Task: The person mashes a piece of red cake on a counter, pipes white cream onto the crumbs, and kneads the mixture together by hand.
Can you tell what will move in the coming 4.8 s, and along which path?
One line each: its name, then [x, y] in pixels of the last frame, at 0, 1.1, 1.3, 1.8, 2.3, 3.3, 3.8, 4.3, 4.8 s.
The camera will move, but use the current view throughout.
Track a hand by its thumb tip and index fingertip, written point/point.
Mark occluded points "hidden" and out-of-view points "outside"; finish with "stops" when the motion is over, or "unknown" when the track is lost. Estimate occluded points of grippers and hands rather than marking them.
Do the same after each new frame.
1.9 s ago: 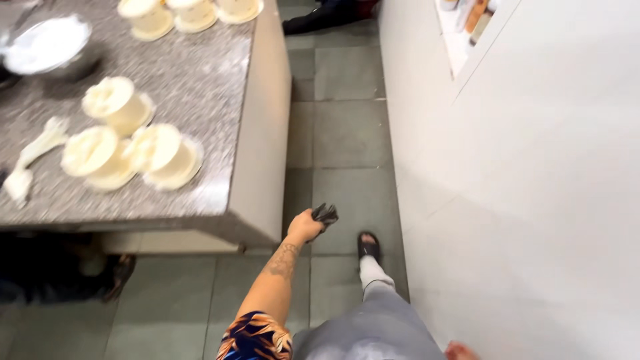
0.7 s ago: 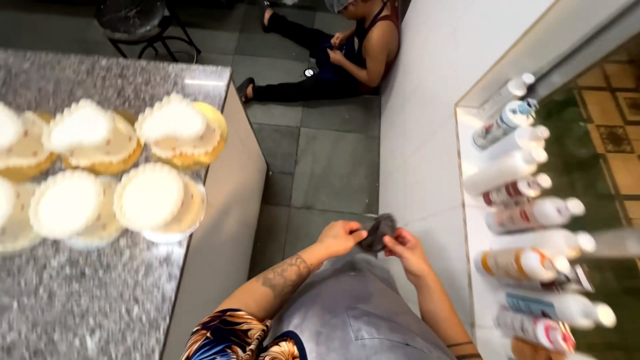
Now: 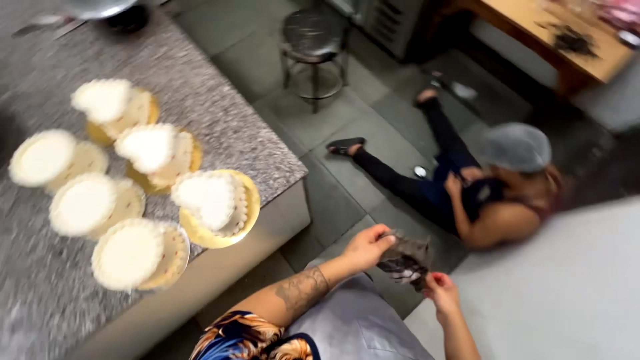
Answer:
dark grey cloth: [405, 260] [323, 113] [283, 96] [207, 73] [163, 24] outside outside outside outside
left hand: [392, 239]/[392, 239] [309, 104]/[304, 107] [259, 85]/[257, 90] [215, 68]/[187, 62] [179, 25]/[168, 23] outside outside outside outside
right hand: [426, 265]/[425, 268] [338, 104]/[337, 103] [293, 73]/[292, 75] [278, 20]/[277, 26] outside outside outside outside outside

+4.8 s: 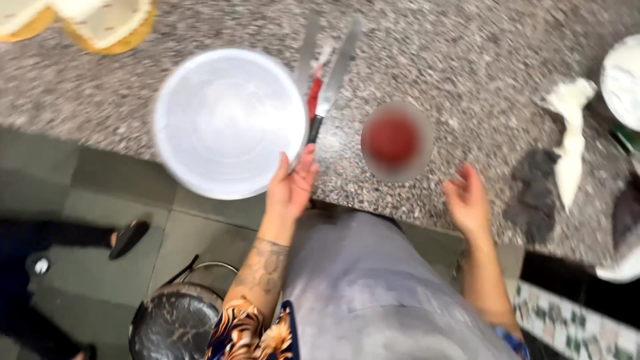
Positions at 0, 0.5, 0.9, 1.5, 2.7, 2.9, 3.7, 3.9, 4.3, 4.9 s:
red cake piece: [391, 138] [389, 134] [409, 148] [415, 144] [428, 146] [417, 154] [416, 150] [419, 147] [423, 154] [432, 137]
red piping bag: [316, 90] [316, 90] [306, 90] [297, 89] stops
black-handled spatula: [305, 65] [305, 65] [298, 78] [285, 83] stops
left hand: [281, 155]/[303, 146] [251, 130]/[266, 127] [319, 143]/[316, 132] [440, 164]/[445, 140] [432, 141]/[426, 119] [349, 146]/[341, 131] [322, 160]/[310, 141] stops
right hand: [447, 183]/[465, 164] [366, 152]/[387, 113] [395, 164]/[407, 131] [395, 165]/[400, 138] [396, 164]/[400, 135] [444, 137]/[441, 121] [393, 160]/[396, 136] [414, 147]/[415, 129] [421, 154]/[442, 122] [428, 164]/[432, 147]

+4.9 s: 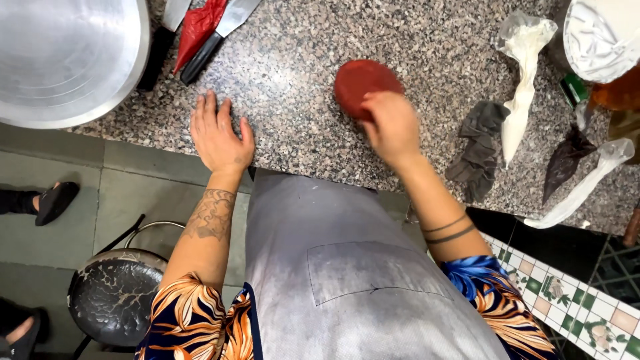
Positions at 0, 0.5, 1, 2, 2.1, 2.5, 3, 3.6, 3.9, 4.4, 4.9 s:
right hand: [362, 122]/[365, 103] [338, 147]/[355, 104] [353, 124]/[364, 85] [341, 149]/[344, 108] [337, 145]/[339, 108] [347, 122]/[332, 90] [390, 103]/[374, 90] [383, 129]/[367, 110] [374, 148]/[355, 129] [365, 140]/[341, 121] [349, 111]/[326, 92]

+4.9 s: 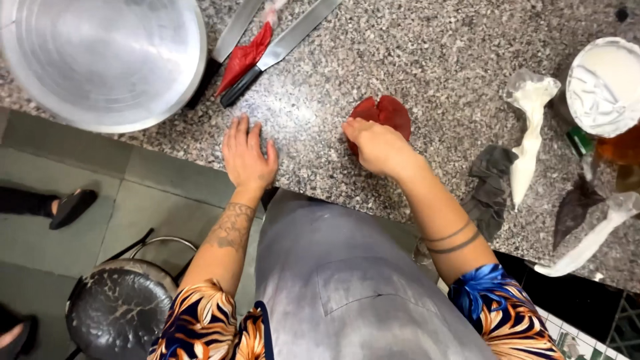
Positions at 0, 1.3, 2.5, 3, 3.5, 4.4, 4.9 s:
red cake piece: [381, 124] [375, 138] [378, 130] stops
left hand: [271, 143]/[257, 124] [269, 150]/[259, 133] [267, 151]/[254, 135] [264, 148]/[252, 132] [264, 154]/[253, 138] [267, 148]/[258, 131] [268, 146]/[259, 130]
right hand: [365, 147]/[345, 129] [392, 111]/[385, 106] [393, 131]/[378, 121] [387, 135]/[373, 125] [378, 138]/[368, 127] [401, 160]/[384, 145] [384, 144]/[370, 131]

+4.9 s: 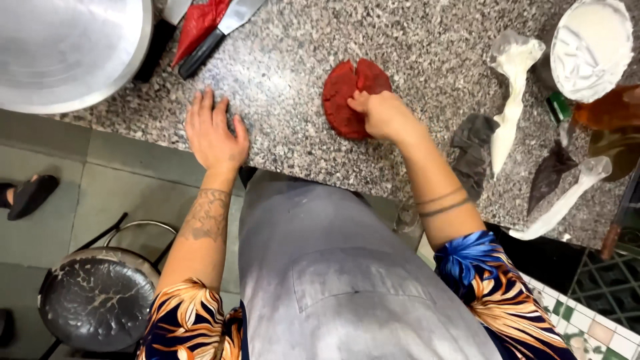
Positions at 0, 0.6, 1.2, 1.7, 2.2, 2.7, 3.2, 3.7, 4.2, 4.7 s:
right hand: [363, 116]/[348, 102] [377, 100]/[358, 87] [372, 95]/[354, 82] [359, 100]/[379, 76] [368, 107]/[379, 89] [373, 117]/[397, 80] [396, 107]/[405, 96] [394, 117]/[394, 98] [401, 118]/[403, 112] [509, 101]/[532, 108]

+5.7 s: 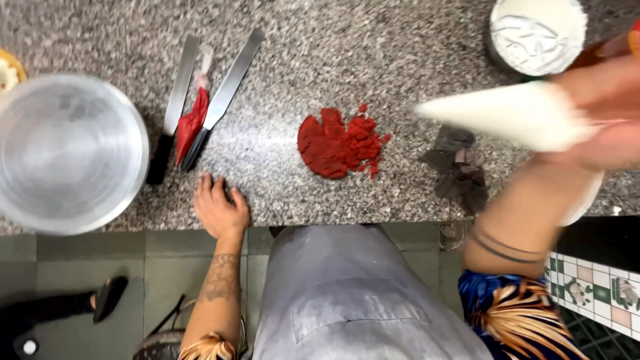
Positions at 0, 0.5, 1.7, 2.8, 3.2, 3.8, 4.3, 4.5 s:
white cream piping bag: [545, 118] [461, 128] [428, 118] [446, 79] [466, 51] [436, 74] stops
right hand: [582, 56]/[535, 98] [458, 116]/[427, 139] [401, 114]/[382, 137] [406, 62]/[387, 87] [458, 33]/[446, 56] [368, 137]/[368, 133] [375, 151]/[387, 129] [378, 155]/[377, 151]

